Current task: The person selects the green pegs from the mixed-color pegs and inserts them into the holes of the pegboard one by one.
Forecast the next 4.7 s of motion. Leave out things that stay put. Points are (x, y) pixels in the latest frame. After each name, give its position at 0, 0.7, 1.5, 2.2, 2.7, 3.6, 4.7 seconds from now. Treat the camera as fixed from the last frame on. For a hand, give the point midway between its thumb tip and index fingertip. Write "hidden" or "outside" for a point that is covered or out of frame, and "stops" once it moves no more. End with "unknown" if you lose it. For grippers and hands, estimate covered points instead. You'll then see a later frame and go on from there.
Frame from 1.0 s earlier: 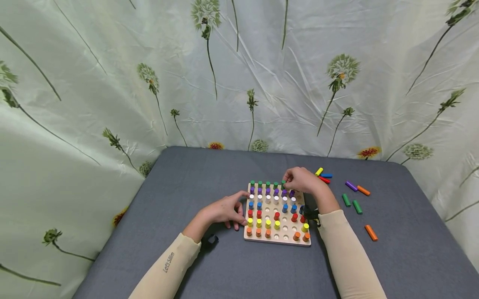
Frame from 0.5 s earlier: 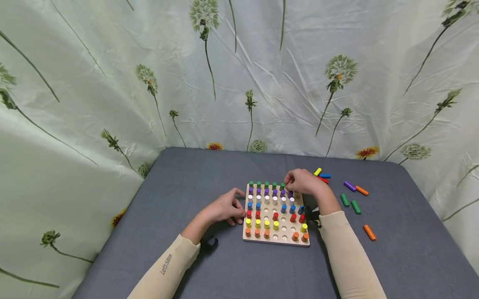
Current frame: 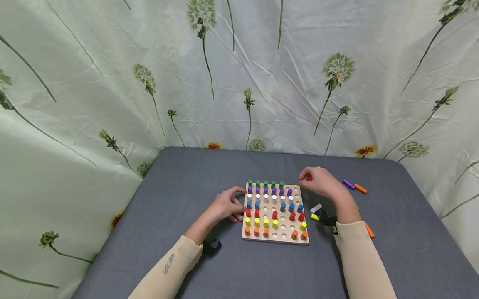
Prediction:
green peg: (343, 197) (343, 197) (343, 197) (343, 197) (333, 190) (314, 176) (291, 180)
right hand: (299, 183) (343, 181) (348, 196) (348, 198) (337, 197) (316, 182) (292, 183)

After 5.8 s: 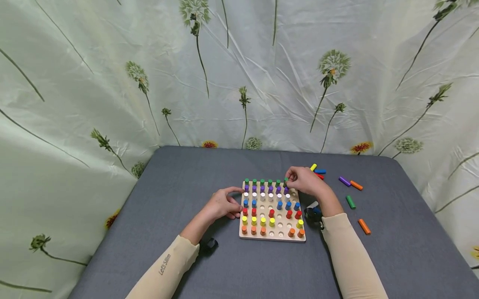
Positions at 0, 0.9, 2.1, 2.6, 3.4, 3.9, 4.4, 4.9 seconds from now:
green peg: (350, 202) (350, 202) (350, 202) (350, 202) (350, 202) (346, 191) (343, 180) (321, 176)
right hand: (286, 183) (286, 185) (321, 180) (348, 191) (354, 202) (351, 198) (341, 183) (319, 180)

